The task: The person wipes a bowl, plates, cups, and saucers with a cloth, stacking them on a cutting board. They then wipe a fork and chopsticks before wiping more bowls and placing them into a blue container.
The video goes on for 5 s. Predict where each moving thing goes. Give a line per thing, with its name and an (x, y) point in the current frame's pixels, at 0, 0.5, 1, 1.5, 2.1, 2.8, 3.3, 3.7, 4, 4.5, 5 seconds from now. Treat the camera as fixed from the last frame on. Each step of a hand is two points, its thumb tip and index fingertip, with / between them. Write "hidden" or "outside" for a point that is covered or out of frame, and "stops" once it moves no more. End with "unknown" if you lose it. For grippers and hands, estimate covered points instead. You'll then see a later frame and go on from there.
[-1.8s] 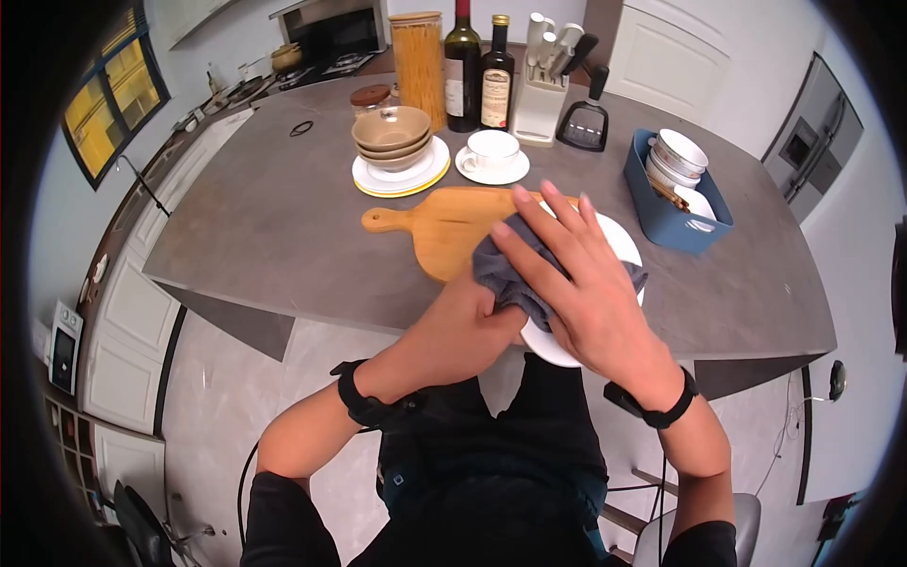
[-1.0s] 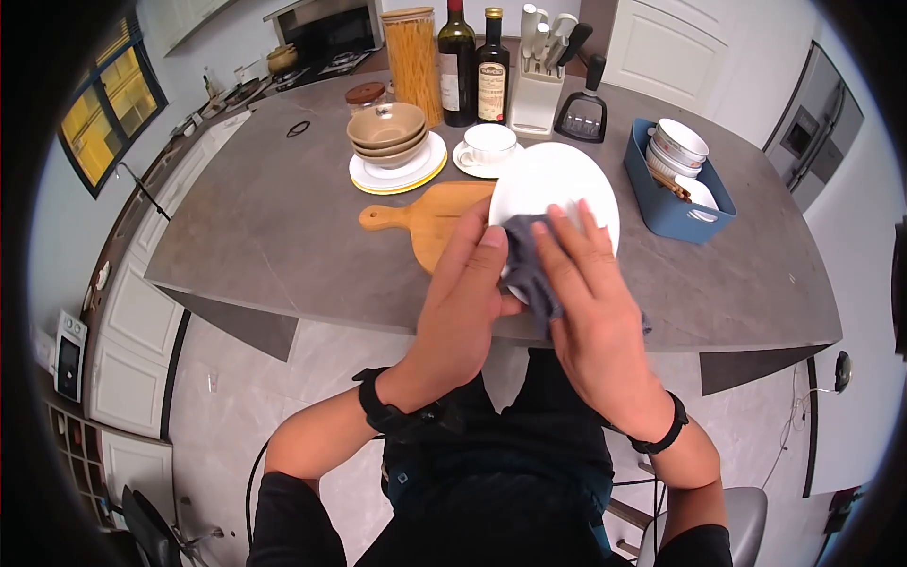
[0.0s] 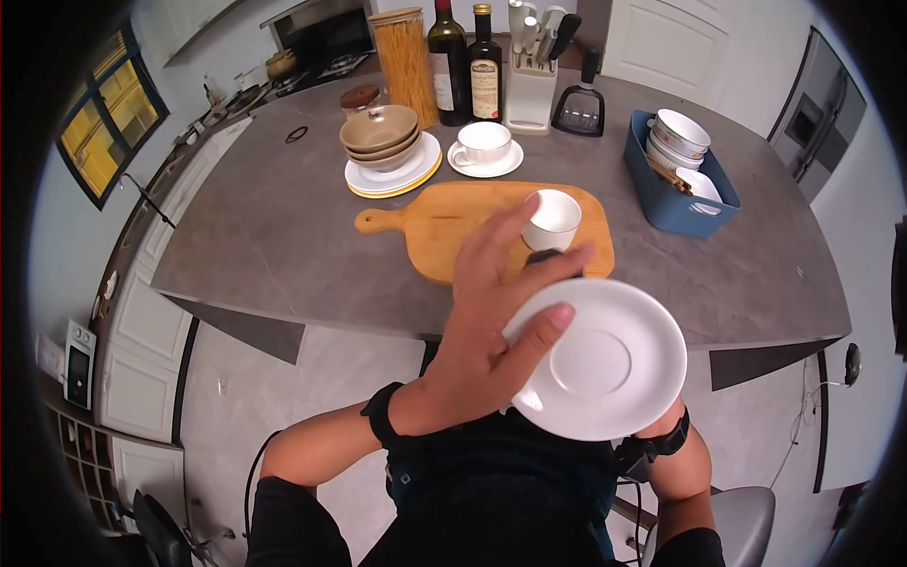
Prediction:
white saucer: (595, 359) (573, 149) (577, 151) stops
gray cloth: (550, 261) (640, 368) (678, 292) (679, 290) (681, 291) (682, 290) (686, 288) stops
white cup with handle: (551, 221) (551, 221) (551, 221) (551, 221) (548, 222) (582, 145) (579, 148) (586, 143) (577, 144) stops
bunch of wooden chopsticks: (669, 176) (669, 176) (669, 176) (669, 176) (669, 176) (669, 176) (669, 176) (669, 176) (669, 176) (665, 187) (626, 110)
left hand: (562, 311)/(577, 259) (542, 110)/(546, 117) (556, 143)/(550, 142) (547, 155)/(540, 155) (567, 194)/(557, 167) (590, 157)/(588, 125) (584, 159)/(589, 127) (606, 147)/(601, 117) (679, 168)/(662, 159) (669, 179)/(666, 182) (615, 143)/(617, 148)
right hand: (619, 300)/(548, 310) (642, 358)/(608, 365) (690, 277)/(666, 283) (692, 276)/(668, 278) (697, 272)/(667, 273) (699, 271)/(667, 277) (701, 273)/(671, 276) (699, 268)/(670, 270) (701, 264)/(670, 265) (702, 262)/(673, 262) (701, 252)/(664, 244)

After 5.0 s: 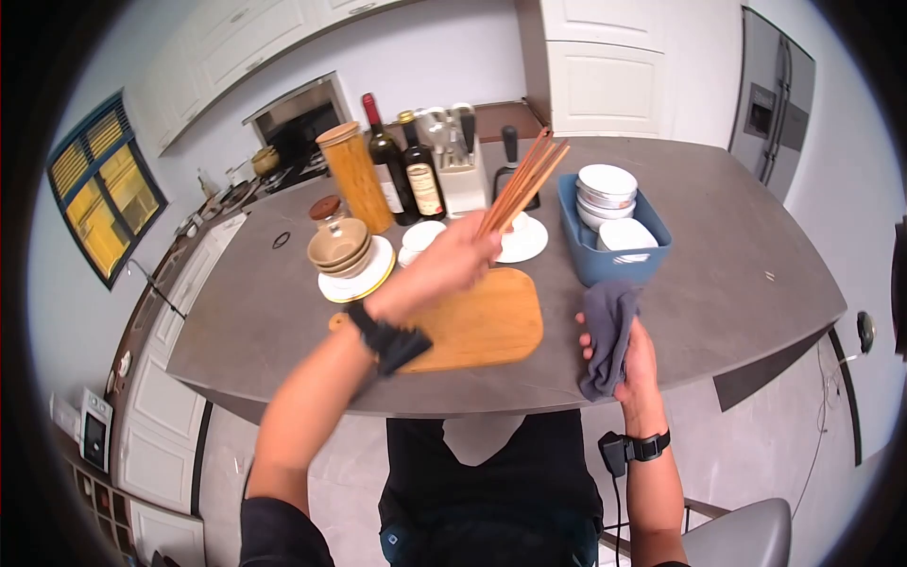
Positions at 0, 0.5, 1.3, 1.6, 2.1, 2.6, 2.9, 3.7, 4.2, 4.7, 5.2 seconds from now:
gray cloth: (608, 336) (474, 274) (451, 296) (496, 275) (503, 262) (477, 302) (540, 241) (440, 292) (437, 284) (507, 304) (492, 299)
bunch of wooden chopsticks: (510, 201) (453, 328) (459, 269) (474, 291) (469, 293) (486, 291) (471, 293) (394, 244) (390, 231) (429, 264) (434, 257)
left hand: (502, 236)/(511, 237) (437, 358)/(452, 362) (444, 329)/(464, 331) (458, 334)/(477, 337) (455, 338)/(467, 355) (470, 346)/(472, 376) (453, 346)/(460, 373) (414, 203)/(413, 192) (383, 167)/(401, 190) (435, 197)/(448, 216) (422, 178)/(435, 214)
right hand: (620, 305)/(585, 306) (458, 252)/(455, 254) (442, 274)/(435, 280) (486, 246)/(473, 259) (500, 229)/(488, 237) (458, 283)/(458, 291) (542, 199)/(522, 215) (405, 293)/(414, 279) (421, 304)/(441, 289) (502, 330)/(522, 300) (464, 310)/(476, 305)

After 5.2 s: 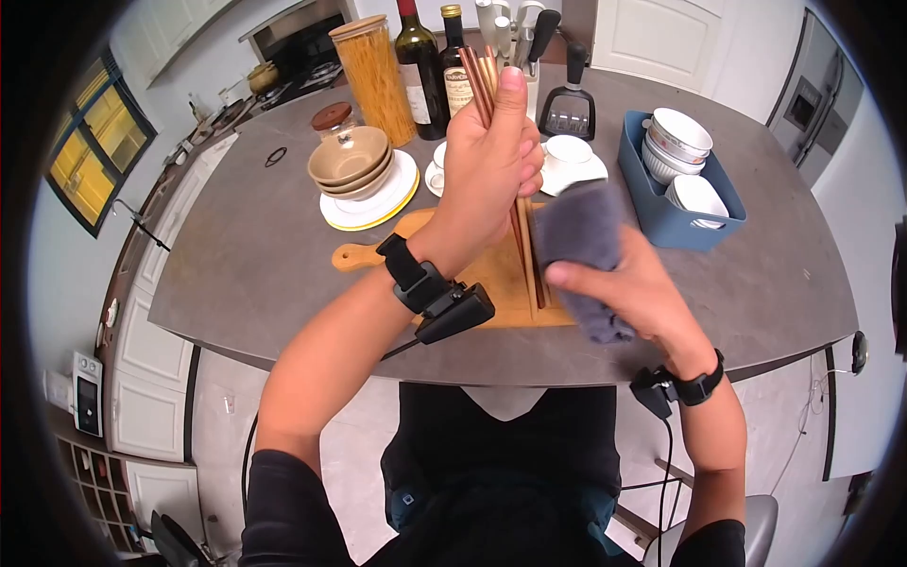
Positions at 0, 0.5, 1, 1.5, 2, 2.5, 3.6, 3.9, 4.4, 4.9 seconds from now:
gray cloth: (584, 255) (508, 257) (555, 258) (613, 276) (614, 278) (690, 216) (694, 200) (692, 199) (683, 161) (651, 188)
bunch of wooden chopsticks: (507, 184) (418, 195) (431, 231) (483, 233) (475, 249) (470, 248) (461, 259) stops
left hand: (510, 68)/(517, 123) (434, 142)/(433, 172) (450, 213)/(435, 203) (492, 237)/(480, 223) (487, 252)/(468, 232) (483, 257)/(460, 226) (527, 402)/(514, 334) (527, 407)/(515, 344) (536, 408)/(527, 348) (525, 417)/(518, 359)
right hand: (550, 268)/(554, 257) (483, 257)/(506, 240) (562, 265)/(557, 247) (622, 280)/(624, 263) (623, 283)/(626, 265) (691, 189)/(707, 191) (673, 201)/(676, 208) (671, 197)/(673, 201) (667, 156)/(658, 157) (631, 188)/(642, 193)

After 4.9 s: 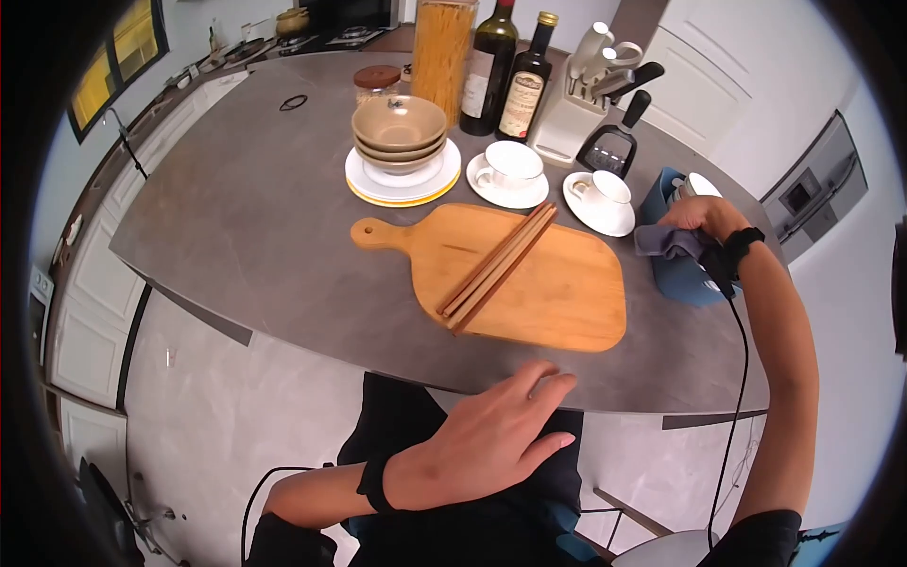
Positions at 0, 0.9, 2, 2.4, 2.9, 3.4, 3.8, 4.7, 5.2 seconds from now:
gray cloth: (675, 242) (677, 233) (631, 336) (636, 348) (635, 360) (655, 355) (690, 324) (541, 489) (583, 458)
metal fork: hidden hidden (620, 319) (607, 314) (605, 360) (602, 403) (615, 389) (562, 379) (446, 230)
left hand: (566, 438)/(566, 381) (562, 441)/(563, 387) (589, 393)/(593, 397) (577, 390)/(580, 388) (585, 417)/(593, 411) (587, 431)/(587, 432) (581, 437)/(576, 445) (596, 376)/(606, 376) (477, 210)/(474, 212)
right hand: (657, 237)/(665, 245) (663, 220)/(666, 231) (672, 290)/(627, 277) (659, 397)/(653, 287) (628, 389)/(639, 317) (679, 341)/(650, 316) (717, 309)/(706, 289) (539, 474)/(538, 446) (582, 448)/(576, 428)

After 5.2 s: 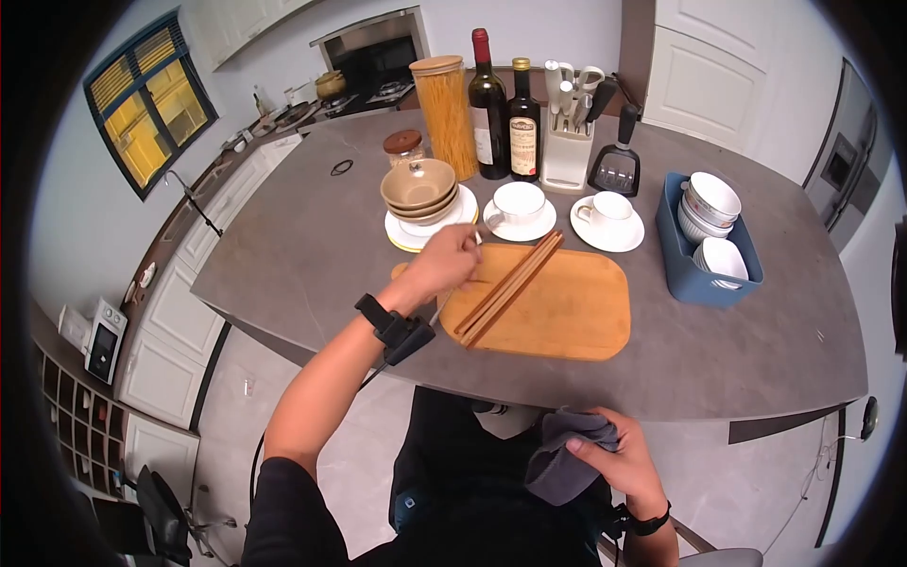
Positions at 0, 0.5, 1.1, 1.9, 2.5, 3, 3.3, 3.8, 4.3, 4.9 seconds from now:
gray cloth: (570, 454) (603, 432) (688, 388) (756, 235) (640, 370) (534, 298) (564, 327) (589, 332) (637, 374) (652, 351)
metal fork: (462, 266) (472, 277) stops
white bowl with floral pattern: (714, 196) (714, 196) (714, 196) (717, 200) (566, 321) (534, 333) (543, 336) (546, 354) (551, 322) (583, 331)
left hand: (479, 247)/(479, 250) (491, 267)/(489, 253) (477, 280)/(470, 255) (521, 344)/(524, 307) (537, 339)/(548, 279) (523, 333)/(544, 287) (547, 364)/(554, 290) (530, 375)/(564, 308) (562, 380)/(551, 273) (547, 324)/(573, 314)
right hand: (567, 444)/(566, 427) (605, 421)/(606, 402) (698, 386)/(688, 361) (737, 206)/(749, 205) (601, 299)/(616, 317) (543, 348)/(542, 295) (565, 368)/(553, 320) (603, 376)/(597, 333) (640, 378)/(609, 351) (660, 345)/(637, 329)

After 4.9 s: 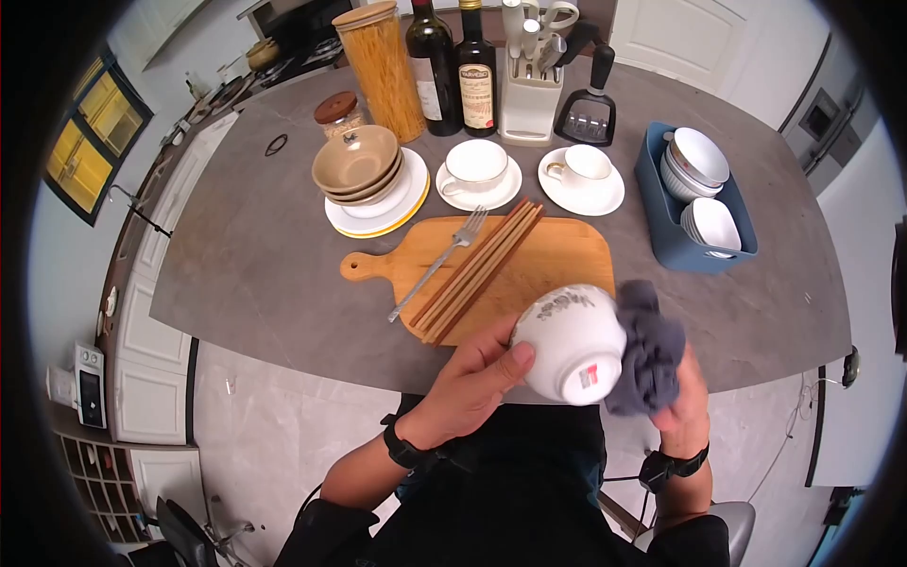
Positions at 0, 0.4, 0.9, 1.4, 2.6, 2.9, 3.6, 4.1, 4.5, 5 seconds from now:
gray cloth: (646, 352) (599, 289) (594, 271) (594, 392) (657, 379) (656, 398) (612, 420) (615, 482) (636, 441) (621, 495)
white bowl with floral pattern: (570, 343) (575, 336) (594, 354) (584, 267) stops
left hand: (526, 342)/(555, 316) (560, 376)/(578, 341) (564, 403)/(583, 378) (563, 336)/(595, 306) (614, 391)/(611, 355) (623, 417)/(632, 355) (606, 410)/(612, 380) (620, 439)/(634, 406) (613, 436)/(626, 421) (597, 468)/(629, 454)
right hand: (655, 346)/(629, 323) (608, 328)/(606, 285) (623, 288)/(601, 271) (633, 356)/(592, 351) (676, 372)/(689, 334) (704, 364)/(672, 354) (643, 429)/(622, 386) (651, 458)/(646, 454) (650, 443)/(663, 407) (649, 475)/(653, 448)

